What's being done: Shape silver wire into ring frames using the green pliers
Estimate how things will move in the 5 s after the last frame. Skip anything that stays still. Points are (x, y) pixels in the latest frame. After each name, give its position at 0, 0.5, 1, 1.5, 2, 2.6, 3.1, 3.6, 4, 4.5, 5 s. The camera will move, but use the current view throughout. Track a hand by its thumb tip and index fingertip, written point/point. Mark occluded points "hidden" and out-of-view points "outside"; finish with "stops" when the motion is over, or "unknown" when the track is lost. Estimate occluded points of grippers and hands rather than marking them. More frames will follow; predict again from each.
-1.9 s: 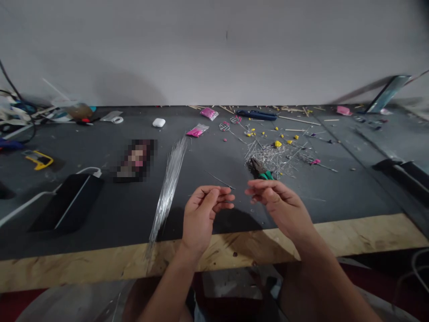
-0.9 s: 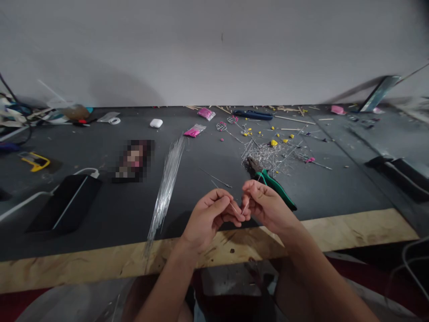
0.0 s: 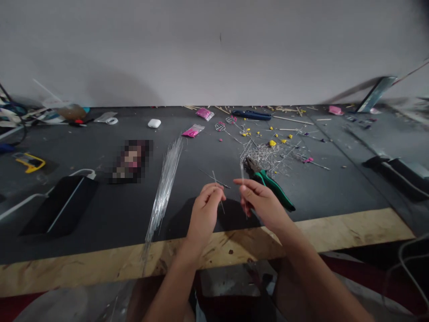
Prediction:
straight silver wire piece: (244, 187) (202, 183) (180, 186) (190, 189) stops
short silver wrapping wire: (219, 192) (201, 184) (184, 198) (202, 192) (225, 186) (232, 191) (229, 192) (230, 194) stops
silver wire stem with looped end: (220, 182) (220, 182) (220, 182) (218, 180) (224, 167) (216, 176) (211, 182) (209, 189) (213, 182) (208, 185) (206, 193)
left hand: (221, 190)/(227, 200) (205, 184)/(209, 187) (185, 184)/(187, 190) (191, 179)/(193, 186) (221, 194)/(228, 194) (231, 193)/(236, 196) (229, 196)/(233, 196) (229, 196)/(231, 193) (229, 196)/(232, 194) (227, 199)/(229, 198) (227, 201)/(231, 199)
right hand: (241, 186)/(234, 183) (231, 190)/(228, 194) (227, 188)/(226, 187) (233, 182)/(231, 185) (240, 183)/(240, 187) (238, 191)/(236, 194) (234, 193)/(233, 196) (233, 195)/(232, 194) (234, 196)/(233, 196) (231, 199)/(230, 199) (231, 198)/(230, 200)

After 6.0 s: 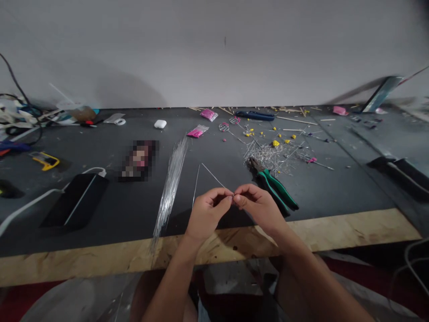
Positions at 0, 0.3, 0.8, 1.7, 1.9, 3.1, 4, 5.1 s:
short silver wrapping wire: (233, 196) (232, 199) (228, 200) (235, 197) (236, 196) (222, 180) (227, 182) hidden
silver wire stem with looped end: (218, 180) (212, 184) (211, 187) (216, 190) (215, 190) (204, 188) (207, 184) (205, 191)
left hand: (231, 198)/(234, 198) (231, 201)/(233, 201) (227, 202)/(229, 201) (234, 199)/(236, 198) (234, 199)/(237, 198) (224, 194)/(227, 193) (225, 195)/(227, 193) (225, 191)/(223, 197)
right hand: (234, 198)/(234, 198) (233, 201)/(234, 200) (230, 201)/(230, 202) (237, 195)/(237, 200) (238, 195)/(239, 201) (231, 198)/(227, 201) (231, 197)/(228, 200) (228, 199)/(223, 202)

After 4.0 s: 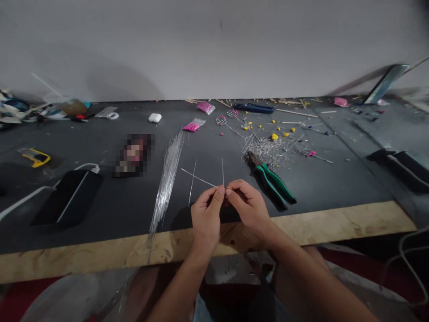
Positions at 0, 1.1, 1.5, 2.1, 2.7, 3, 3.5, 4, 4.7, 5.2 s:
short silver wrapping wire: (223, 177) hidden hidden (230, 197) (220, 185) (225, 178) (239, 180) (230, 208) (228, 204) (220, 180)
silver wire stem with looped end: (202, 180) (200, 187) (200, 188) (208, 182) (202, 191) (202, 183) (207, 179) (206, 181) (207, 192) (200, 185)
left hand: (222, 190)/(223, 189) (221, 186)/(219, 193) (225, 193)/(221, 196) (228, 200)/(231, 196) (218, 194)/(216, 194) (222, 192)/(224, 185) (229, 192)/(231, 190) (230, 191)/(226, 189) (222, 198)/(226, 201) (223, 193)/(224, 184)
right hand: (228, 192)/(224, 195) (225, 194)/(220, 197) (224, 195)/(220, 198) (232, 193)/(233, 199) (226, 200)/(227, 206) (226, 193)/(222, 197) (228, 192)/(226, 194) (231, 191)/(227, 193) (230, 200)/(232, 204) (225, 194)/(221, 197)

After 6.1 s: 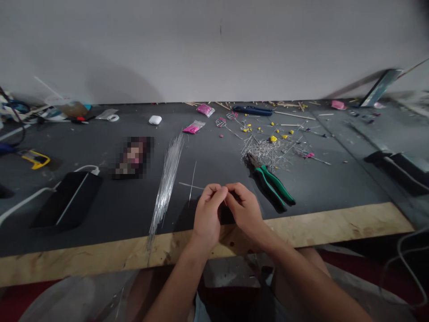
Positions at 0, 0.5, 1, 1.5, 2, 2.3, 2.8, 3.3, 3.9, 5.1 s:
short silver wrapping wire: (227, 193) (232, 201) (219, 207) (222, 182) (223, 191) (224, 197) (225, 207) (225, 197) (224, 185) (225, 180)
silver wire stem with looped end: (200, 188) (210, 179) (202, 210) (199, 190) (203, 189) (200, 194) (202, 190) (210, 197) (203, 195) (202, 193)
left hand: (224, 190)/(222, 192) (227, 195)/(230, 192) (222, 211)/(220, 201) (220, 195)/(222, 187) (224, 193)/(227, 191) (220, 190)/(226, 194) (227, 197)/(225, 192) (225, 203)/(233, 203) (227, 194)/(227, 191) (224, 191)/(223, 189)
right hand: (226, 192)/(222, 194) (232, 190)/(232, 197) (225, 213)/(228, 217) (225, 195)/(220, 198) (227, 193)/(225, 197) (228, 193)/(225, 197) (229, 191)/(226, 196) (232, 202)/(234, 206) (231, 194)/(227, 198) (228, 191)/(226, 196)

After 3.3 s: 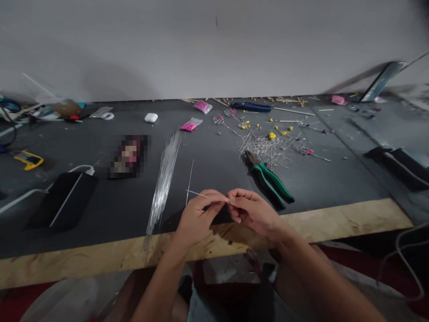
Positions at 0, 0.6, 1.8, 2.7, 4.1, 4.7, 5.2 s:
short silver wrapping wire: (222, 196) (221, 184) (222, 178) (226, 178) hidden hidden (216, 186)
silver wire stem with looped end: (207, 197) (199, 194) (198, 192) (201, 187) (207, 200) (209, 226) (197, 202)
left hand: (222, 202)/(231, 202) (225, 193)/(224, 190) (221, 190)/(221, 188) (223, 190)/(224, 190) (230, 197)/(229, 195) (219, 210)/(229, 215) (218, 199)/(216, 192)
right hand: (229, 201)/(231, 205) (229, 193)/(225, 197) (226, 190)/(223, 195) (227, 192)/(226, 198) (231, 191)/(231, 196) (229, 208)/(232, 214) (227, 198)/(221, 199)

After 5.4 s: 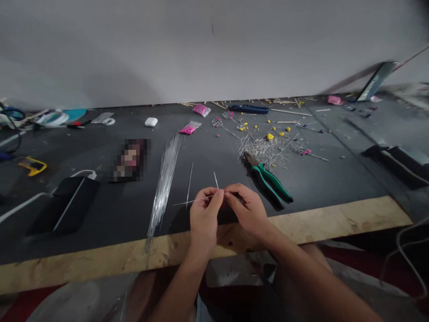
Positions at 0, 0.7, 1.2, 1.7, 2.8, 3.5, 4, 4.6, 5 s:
short silver wrapping wire: (217, 182) (236, 198) (229, 202) (229, 195) (224, 177) (222, 191) (221, 202) (216, 194) (212, 190)
silver wire stem with looped end: (196, 200) (203, 190) (207, 197) (206, 205) (202, 186) (195, 188) (197, 196) (197, 200) (198, 203)
left hand: (220, 191)/(217, 192) (224, 181)/(230, 185) (229, 189)/(226, 187) (226, 196)/(227, 195) (227, 185)/(227, 181) (215, 183)/(223, 185) (221, 191)/(219, 189) (207, 210)/(221, 208) (207, 199)/(207, 197)
right hand: (227, 195)/(221, 197) (228, 183)/(227, 187) (232, 185)/(227, 186) (230, 190)/(229, 196) (233, 186)/(228, 188) (224, 186)/(221, 187) (224, 186)/(221, 190) (219, 204)/(221, 209) (221, 194)/(220, 196)

